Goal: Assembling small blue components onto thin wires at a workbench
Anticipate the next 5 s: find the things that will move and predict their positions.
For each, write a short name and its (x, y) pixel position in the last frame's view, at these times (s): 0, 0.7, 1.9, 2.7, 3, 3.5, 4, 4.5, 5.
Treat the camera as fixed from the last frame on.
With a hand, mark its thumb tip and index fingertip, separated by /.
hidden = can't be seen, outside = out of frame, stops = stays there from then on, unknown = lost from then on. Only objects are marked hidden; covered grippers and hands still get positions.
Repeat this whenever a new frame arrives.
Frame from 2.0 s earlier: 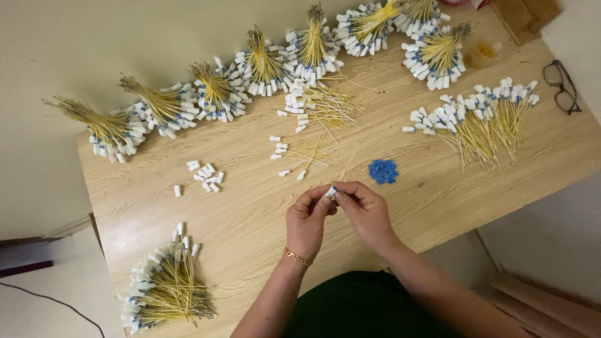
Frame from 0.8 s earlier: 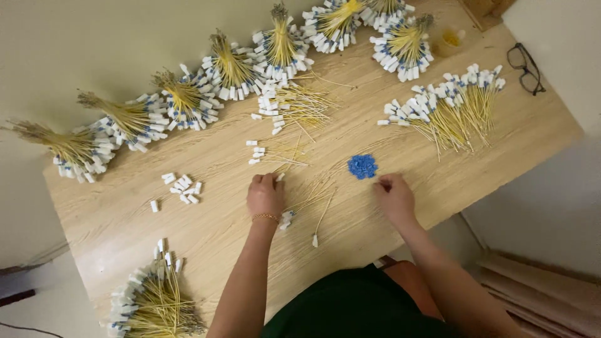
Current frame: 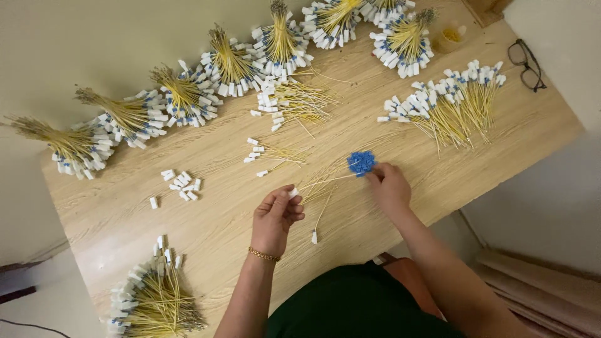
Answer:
yellow wire with white connector: (281, 163) (281, 163) (281, 163) (281, 163) (281, 163) (281, 163) (281, 163) (290, 178) (315, 186)
left hand: (286, 192)/(292, 188) (288, 197)/(292, 190) (307, 203)/(306, 192) (309, 203)/(310, 193) (307, 201)/(308, 192) (303, 204)/(304, 199) (263, 180)/(255, 171) (275, 189)/(269, 186) (293, 200)/(295, 197)
right hand: (368, 174)/(374, 171) (368, 177)/(371, 167) (349, 182)/(348, 177) (313, 197)/(314, 190) (317, 199)/(312, 189) (315, 212)/(309, 199) (358, 182)/(363, 178) (361, 180)/(359, 174) (358, 175)/(358, 174)

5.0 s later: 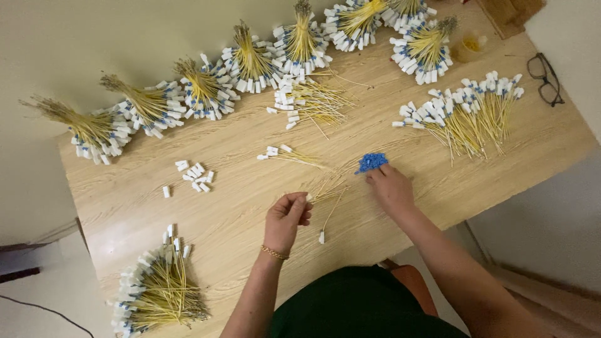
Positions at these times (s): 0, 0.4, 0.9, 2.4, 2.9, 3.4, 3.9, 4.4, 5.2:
yellow wire with white connector: (328, 186) (337, 177) (334, 176) hidden hidden hidden hidden hidden hidden
yellow wire with white connector: hidden hidden (288, 156) (293, 158) (310, 183) (327, 178) (331, 170) (339, 169) (339, 169)
left hand: (303, 198)/(306, 196) (317, 198)/(316, 190) (318, 199)/(319, 191) (272, 167)/(267, 162) (291, 196)/(286, 193) (301, 186)/(300, 181) (311, 192)/(307, 182) (322, 197)/(318, 187) (320, 194)/(317, 187)
right hand: (369, 178)/(369, 177) (332, 190)/(330, 185) (327, 187)/(324, 185) (392, 183)/(398, 179) (385, 176)/(390, 177) (346, 191)/(343, 180) (332, 189)/(333, 180) (327, 182)/(328, 181) (327, 187)/(325, 183)

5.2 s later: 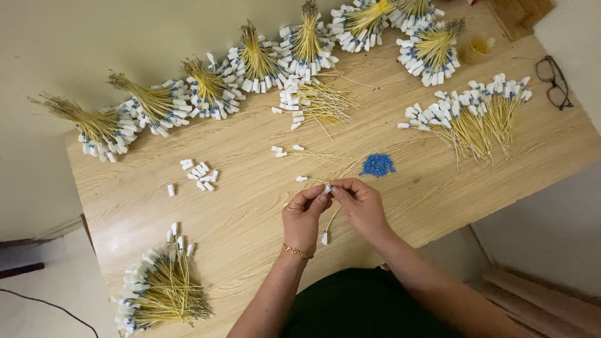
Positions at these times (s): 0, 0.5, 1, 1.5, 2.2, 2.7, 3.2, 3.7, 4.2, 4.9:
yellow wire with white connector: (320, 153) (320, 153) (320, 153) (320, 153) (314, 160) (332, 155) (336, 156) (339, 165) hidden hidden
left hand: (325, 196)/(322, 188) (330, 194)/(326, 186) (324, 201)/(321, 195) (300, 160)/(295, 156) (299, 155)/(297, 149) (327, 186)/(320, 175) (331, 194)/(326, 177) (326, 198)/(322, 184) (304, 205)/(302, 195) (282, 168)/(277, 162)
right hand: (332, 188)/(330, 184) (337, 185)/(333, 183) (330, 205)/(324, 196) (390, 186)/(388, 176) (359, 174)/(361, 174) (329, 184)/(330, 176) (329, 180)/(329, 175) (331, 193)/(326, 184) (362, 186)/(364, 181) (357, 174)/(367, 173)

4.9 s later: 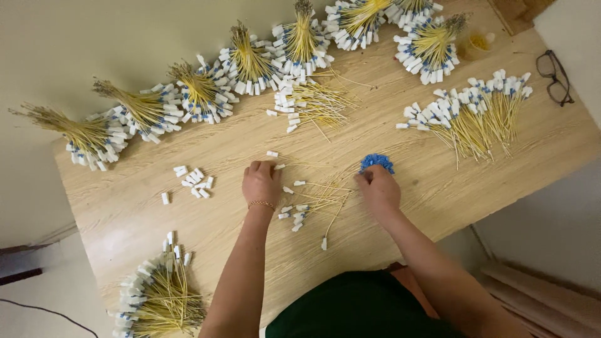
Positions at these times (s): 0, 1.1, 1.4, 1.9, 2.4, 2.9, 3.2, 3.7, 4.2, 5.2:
yellow wire with white connector: (301, 165) (348, 178) (341, 175) (336, 177) (338, 181) (320, 195) hidden hidden hidden hidden
yellow wire with white connector: (295, 160) (295, 160) (295, 160) (295, 160) (295, 160) (295, 160) (293, 159) (307, 152) (332, 164) (338, 167)
left hand: (278, 173)/(273, 167) (314, 192)/(317, 183) (320, 194)/(313, 182) (321, 197)/(318, 187) (316, 195)/(314, 185) (305, 208)/(302, 201) (272, 169)/(269, 155) (291, 166)/(285, 160) (326, 195)/(318, 183) (325, 195)/(321, 183)
right hand: (355, 177)/(365, 176) (325, 188)/(325, 181) (326, 185)/(326, 177) (329, 186)/(325, 180) (327, 196)/(322, 185) (352, 183)/(354, 178) (356, 171)/(360, 167) (334, 179)/(336, 175) (319, 186)/(319, 181) (325, 188)/(320, 184)

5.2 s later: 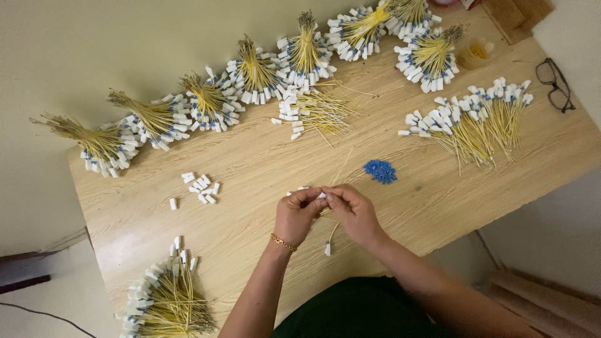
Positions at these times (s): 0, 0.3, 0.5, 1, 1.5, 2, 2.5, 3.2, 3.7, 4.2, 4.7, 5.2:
yellow wire with white connector: (339, 173) (336, 196) hidden hidden hidden hidden hidden hidden hidden hidden hidden hidden
yellow wire with white connector: hidden hidden hidden (300, 118) (290, 150) (330, 165) (340, 175) (349, 176) (345, 175) (333, 186) hidden hidden
yellow wire with white connector: hidden hidden hidden hidden hidden hidden hidden hidden hidden hidden (312, 129) (308, 153)
left hand: (328, 201)/(324, 189) (319, 206)/(315, 198) (310, 204)/(305, 195) (281, 127)/(280, 122) (280, 174)/(279, 170) (324, 196)/(320, 186) (323, 198)/(322, 190) (329, 203)/(328, 191) (323, 198)/(325, 188) (316, 197)/(314, 194) (301, 143)/(286, 133) (291, 172)/(283, 170)
right hand: (327, 194)/(322, 190) (323, 209)/(315, 207) (347, 201)/(344, 194) (379, 186)/(380, 179) (373, 180)/(378, 179) (339, 187)/(339, 182) (335, 193)/(335, 190) (332, 194)/(337, 188) (331, 196)/(330, 191) (328, 205)/(327, 198) (383, 187)/(383, 180) (375, 184)/(376, 177)

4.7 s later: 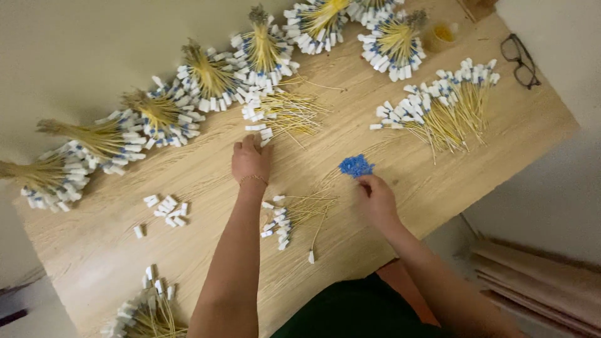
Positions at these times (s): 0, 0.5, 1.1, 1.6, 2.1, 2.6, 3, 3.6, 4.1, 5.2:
yellow wire with white connector: (281, 131) (279, 160) (301, 199) (300, 189) (306, 188) (307, 187) (313, 190) (312, 187) (312, 190) hidden
left hand: (271, 148)/(253, 139) (262, 182)/(255, 181) (265, 208)/(272, 202) (283, 213)/(277, 202) (298, 217)/(291, 204) (295, 216)/(288, 203) (298, 216)/(295, 205) (297, 210)/(293, 198) (299, 215)/(295, 202) (255, 150)/(253, 143)
right hand: (361, 186)/(360, 179) (352, 184)/(352, 177) (343, 179)/(345, 174) (340, 183)/(341, 179) (298, 211)/(296, 206) (300, 213)/(295, 205) (306, 215)/(299, 208) (303, 212)/(295, 203) (304, 221)/(295, 209) (324, 174)/(325, 176)

